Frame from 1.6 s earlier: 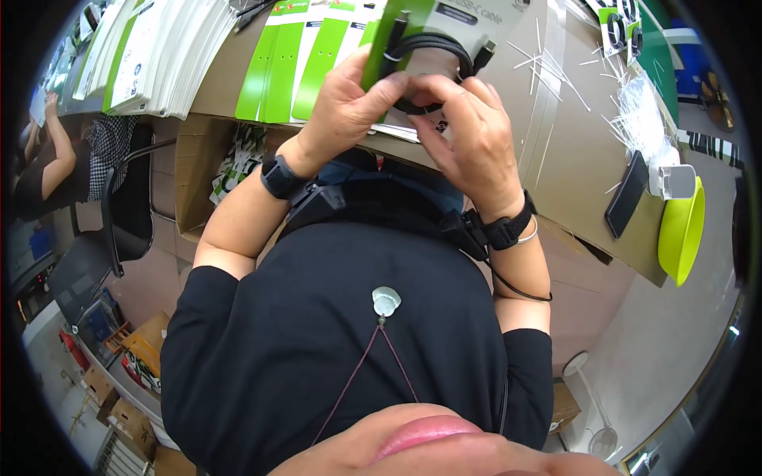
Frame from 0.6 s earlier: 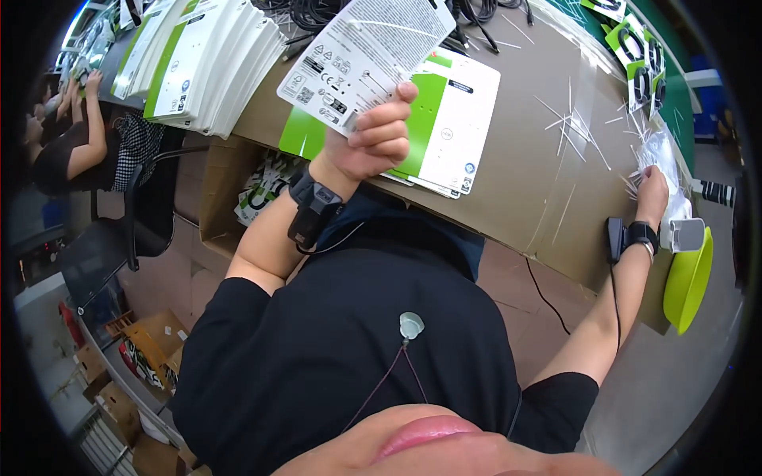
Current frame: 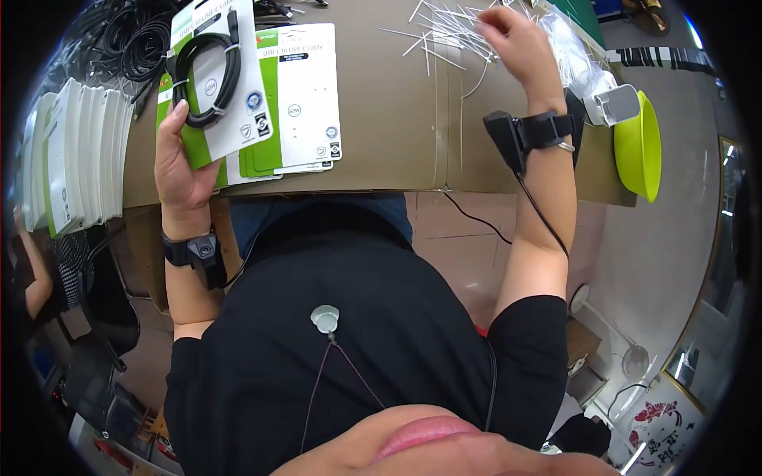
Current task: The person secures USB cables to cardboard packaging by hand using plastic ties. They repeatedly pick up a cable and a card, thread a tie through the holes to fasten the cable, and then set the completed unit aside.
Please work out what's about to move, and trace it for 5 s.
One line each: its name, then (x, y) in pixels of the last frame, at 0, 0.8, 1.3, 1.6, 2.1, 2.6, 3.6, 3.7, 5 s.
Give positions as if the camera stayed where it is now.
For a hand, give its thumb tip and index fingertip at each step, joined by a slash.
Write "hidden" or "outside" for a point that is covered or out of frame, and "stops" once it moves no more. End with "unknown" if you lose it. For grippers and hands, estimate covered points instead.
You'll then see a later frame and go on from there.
green and white card with coiled black cable: (220, 79) (230, 58) (211, 64) (200, 80) (200, 92) (207, 90) (257, 34) (259, 34) (288, 22)
single white plastic tie: hidden (419, 3) (376, 23) (350, 54) (284, 83) (286, 78) (283, 98) (286, 99) (323, 90)
left hand: (179, 105)/(202, 72) (189, 99)/(208, 64) (184, 89)/(225, 58) (192, 85)/(229, 72) (193, 91)/(235, 76) (207, 87)/(236, 76) (253, 91)/(230, 54) (256, 92)/(230, 55) (280, 116)/(259, 77)
right hand: (482, 21)/(486, 14) outside (397, 9)/outside (378, 47)/(364, 34) (341, 58)/(328, 50) (344, 58)/(331, 49) (314, 91)/(308, 95) (314, 93)/(308, 98) (366, 83)/(355, 69)

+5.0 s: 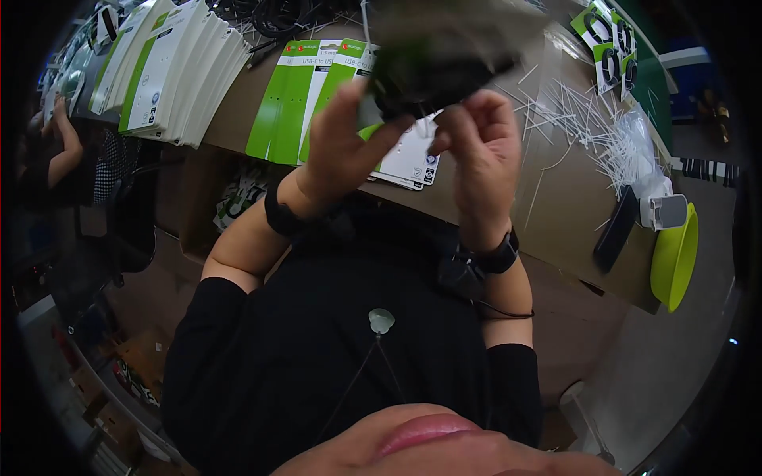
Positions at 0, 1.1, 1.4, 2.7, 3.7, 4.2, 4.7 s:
green and white card with coiled black cable: (443, 54) (377, 81) (376, 79) (420, 78) hidden hidden hidden
single white plastic tie: (432, 119) (390, 144) (384, 134) hidden hidden hidden hidden
coiled black USB cable: hidden hidden hidden hidden (436, 3) (452, 46) (402, 63)
left hand: (406, 128)/(406, 89) (381, 99)/(395, 118) (376, 98)/(392, 112) (378, 87)/(397, 82) (355, 112)/(359, 81) (361, 108)/(368, 92) (354, 74)/(387, 70)
right hand: (471, 127)/(464, 111) (396, 139)/(415, 108) (399, 133)/(409, 117) (446, 148)/(440, 127) (428, 5)/outside (455, 52)/(447, 58) (437, 109)/(442, 68)

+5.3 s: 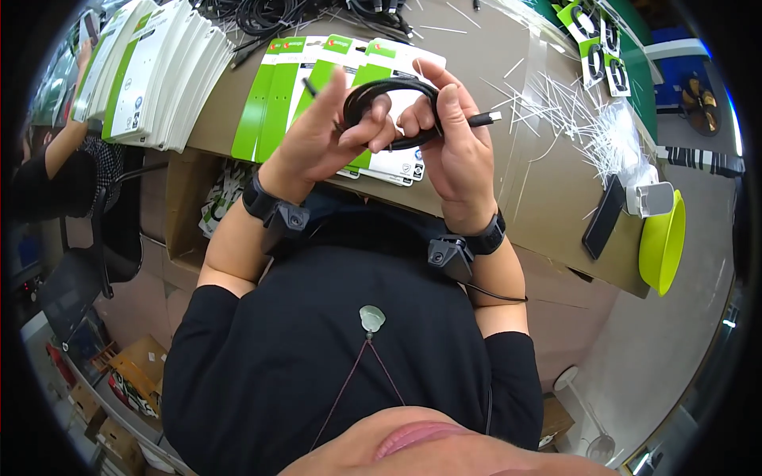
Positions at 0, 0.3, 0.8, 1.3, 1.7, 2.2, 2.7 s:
coiled black USB cable: (394, 113) (389, 126) (411, 128) (341, 108) (345, 99) (336, 98) (380, 123)
left hand: (345, 70)/(386, 99) (355, 75)/(367, 128) (361, 75)/(391, 113) (321, 68)/(336, 83) (310, 65)/(340, 90) (305, 59)/(316, 99) (363, 89)/(377, 111)
right hand: (453, 86)/(419, 65) (462, 85)/(431, 71) (471, 96)/(431, 69) (368, 87)/(363, 82) (382, 63)/(362, 71) (360, 78)/(345, 88) (391, 94)/(375, 97)

